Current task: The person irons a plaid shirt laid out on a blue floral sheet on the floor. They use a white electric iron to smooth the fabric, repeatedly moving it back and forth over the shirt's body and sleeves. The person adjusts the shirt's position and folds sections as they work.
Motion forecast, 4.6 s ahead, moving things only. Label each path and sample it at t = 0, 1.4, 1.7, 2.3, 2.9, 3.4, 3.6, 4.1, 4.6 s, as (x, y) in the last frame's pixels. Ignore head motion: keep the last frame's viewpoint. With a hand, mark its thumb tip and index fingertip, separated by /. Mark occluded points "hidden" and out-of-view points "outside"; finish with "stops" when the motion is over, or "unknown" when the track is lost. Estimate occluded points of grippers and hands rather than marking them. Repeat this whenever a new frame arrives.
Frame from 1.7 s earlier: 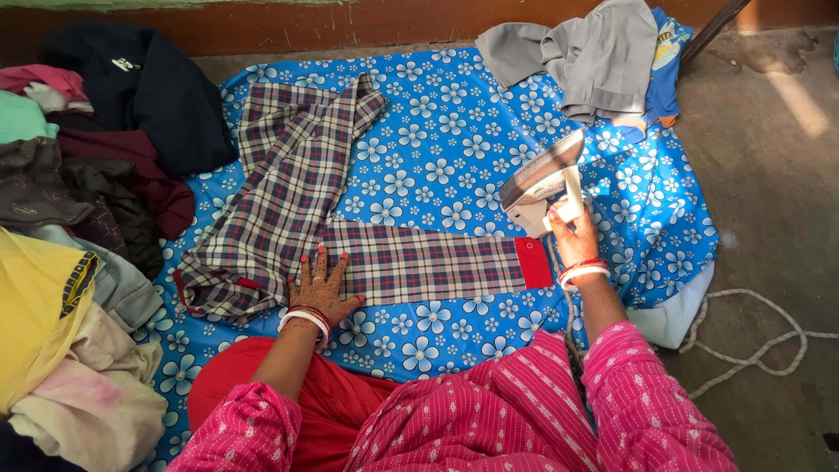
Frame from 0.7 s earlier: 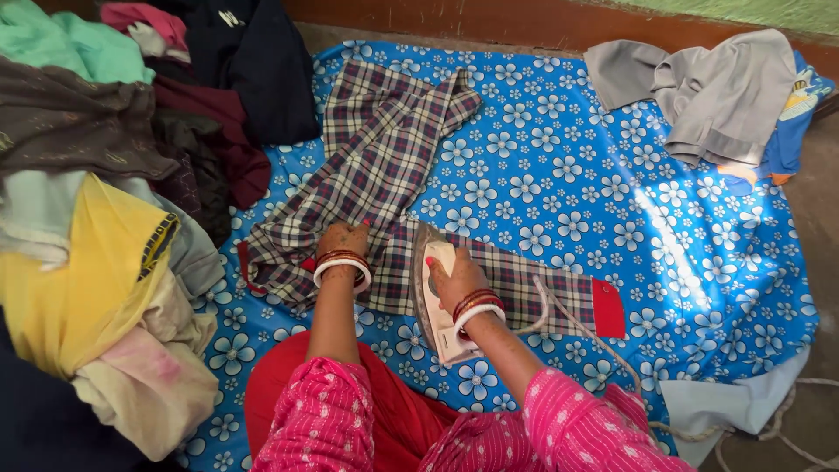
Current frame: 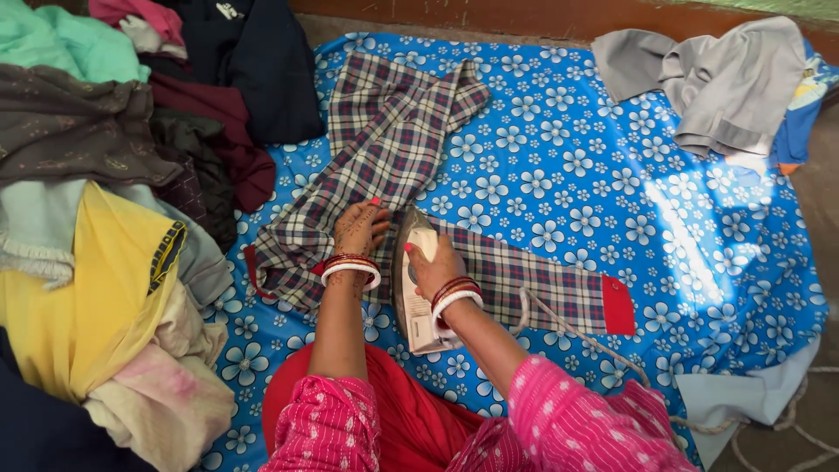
white electric iron: (419, 281) (480, 297) (491, 283) (534, 297) (585, 297) (592, 309) (616, 318) (629, 308) (630, 301)
left hand: (373, 205)/(378, 204) (401, 236)/(398, 222) stops
right hand: (407, 246)/(428, 250) (483, 278)/(490, 283) (495, 263)/(503, 269) (540, 275)/(548, 275) (597, 275)/(606, 283) (612, 283)/(608, 290) (640, 293)/(632, 302) (663, 275)/(655, 289) (651, 269)/(644, 280)

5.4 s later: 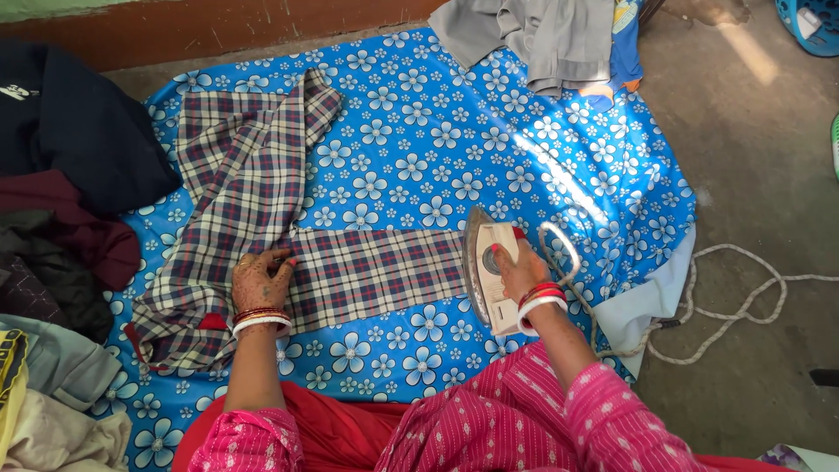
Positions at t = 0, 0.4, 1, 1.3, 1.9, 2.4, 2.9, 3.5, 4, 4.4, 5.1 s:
white electric iron: (494, 270) (469, 287) (429, 293) (418, 282) (392, 300) (349, 303) (326, 305) (329, 350) (331, 342) (325, 329) (328, 304)
plaid shirt with red cuffs: (254, 220) (253, 221) (253, 226) (248, 225) (243, 228) (246, 224) (244, 228) (242, 231) (240, 230) stops
left hand: (292, 263)/(285, 254) (291, 261)/(284, 255) (283, 267)/(269, 250) (279, 267)/(264, 247) (273, 272)/(259, 246) (267, 278)/(261, 250) (264, 282)/(257, 285) (237, 278)/(231, 270) (243, 278)/(231, 269) stops
right hand: (496, 249)/(506, 250) (471, 266)/(487, 261) (426, 273)/(448, 263) (411, 263)/(430, 255) (384, 284)/(400, 273) (339, 292)/(358, 279) (313, 289)/(338, 274) (321, 353)/(333, 321) (325, 340)/(340, 315) (317, 316)/(335, 306) (320, 283)/(347, 276)

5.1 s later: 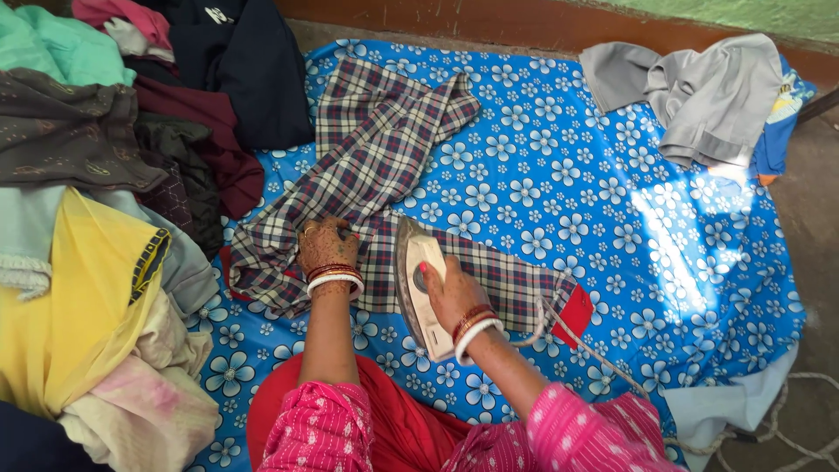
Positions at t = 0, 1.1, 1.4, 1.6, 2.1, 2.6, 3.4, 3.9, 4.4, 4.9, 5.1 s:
white electric iron: (423, 288) (507, 306) (524, 304) (530, 314) (674, 319) (729, 339) (564, 311) (570, 318) (552, 310) (510, 301) (468, 273)
plaid shirt with red cuffs: (359, 191) (365, 192) (365, 192) (365, 192) (365, 192) (381, 200) (369, 195) stops
left hand: (355, 238)/(342, 226) (437, 266)/(424, 225) (437, 265)/(424, 225) (438, 264)/(424, 225) (467, 260)/(456, 225) (574, 319)/(572, 300) (385, 266)/(358, 234) (399, 255)/(364, 227) (394, 243)/(372, 219) (363, 219)/(356, 215) (347, 213)/(345, 215)
right hand: (425, 267)/(446, 269) (516, 284)/(532, 289) (536, 280)/(548, 288) (544, 292)/(559, 300) (715, 284)/(706, 305) (780, 311)/(750, 326) (577, 292)/(587, 297) (583, 300)/(598, 305) (562, 295)/(573, 285) (514, 296)/(522, 276) (467, 262)/(480, 245)

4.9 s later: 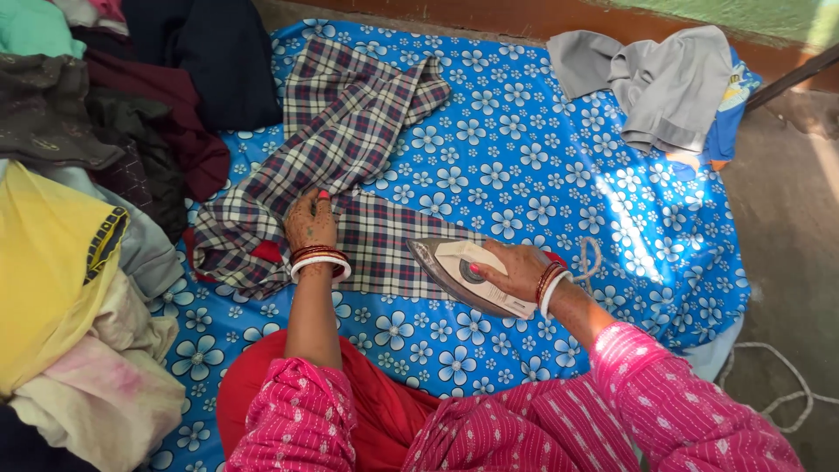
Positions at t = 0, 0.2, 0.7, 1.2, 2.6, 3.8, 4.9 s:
white electric iron: (472, 274) (431, 248) (422, 251) (393, 301) (369, 271) (426, 255) (482, 278)
left hand: (324, 196)/(316, 193) (306, 190)/(305, 193) (297, 188)/(301, 192) (297, 189)/(305, 194) (297, 187)/(303, 193) (337, 196)/(336, 192) (367, 220)/(361, 214)
right hand: (476, 268)/(484, 250) (430, 236)/(442, 220) (419, 238)/(431, 218) (393, 295)/(404, 273) (373, 252)/(376, 261) (438, 232)/(435, 241) (502, 254)/(495, 268)

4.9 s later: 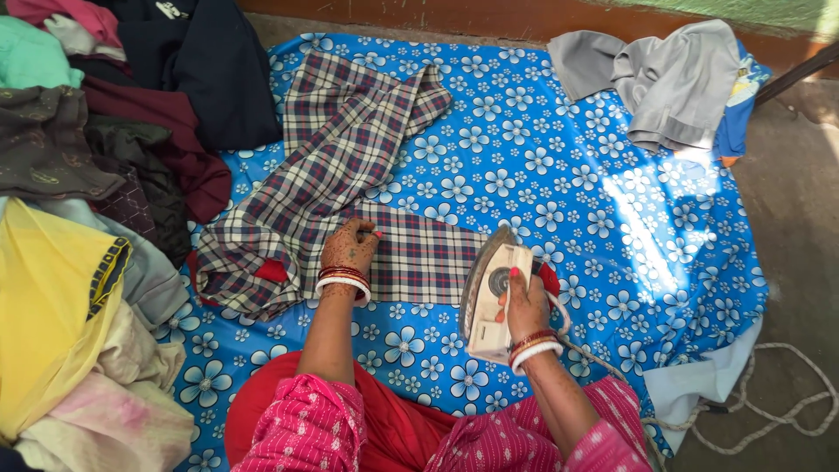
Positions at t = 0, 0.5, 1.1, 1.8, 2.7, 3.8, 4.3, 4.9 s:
white electric iron: (496, 294) (503, 294) (485, 309) (493, 293) (467, 282) (473, 302) (457, 287) (412, 262)
left hand: (376, 237)/(370, 231) (375, 235)/(368, 229) (377, 235)/(369, 228) (374, 222)/(372, 218) (364, 222)/(367, 221) (362, 221)/(365, 218) (337, 215)/(338, 213) (318, 216)/(320, 213)
right hand: (515, 269)/(508, 282) (520, 271)/(515, 285) (499, 288)/(495, 301) (507, 269)/(501, 285) (471, 260)/(471, 273) (478, 283)/(481, 291) (461, 267)/(464, 274) (414, 240)/(421, 246)

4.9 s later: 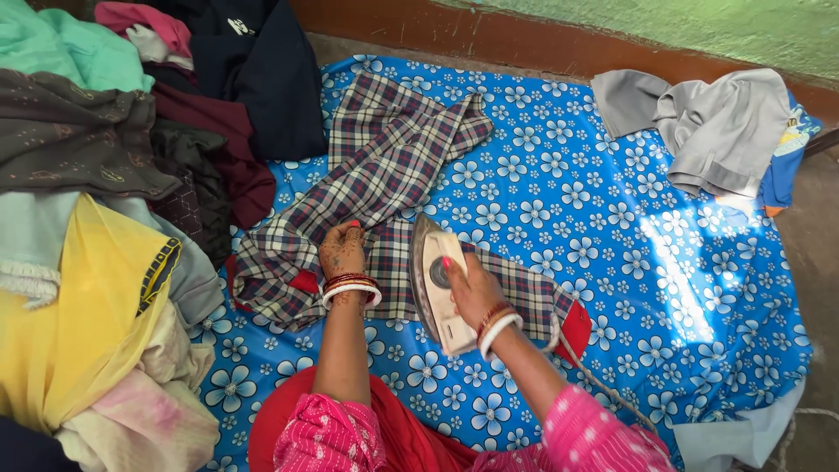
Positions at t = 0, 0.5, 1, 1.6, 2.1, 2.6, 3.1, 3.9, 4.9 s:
white electric iron: (442, 283) (422, 277) (417, 277) (400, 331) (409, 339) (407, 327) (408, 310) (448, 306) (499, 340)
left hand: (354, 227)/(356, 225) (339, 219)/(339, 217) (336, 214)/(335, 215) (336, 213)/(335, 214) (337, 214)/(335, 215) (339, 214)/(337, 215) (343, 215)/(342, 214) (373, 230)/(374, 229) (376, 230)/(370, 226)
right hand: (447, 261)/(452, 268) (427, 252)/(433, 265) (420, 256)/(428, 269) (401, 319)/(414, 309) (411, 333)/(420, 312) (412, 312)/(425, 308) (415, 289)/(427, 292) (457, 287)/(468, 297) (512, 316)/(511, 325)

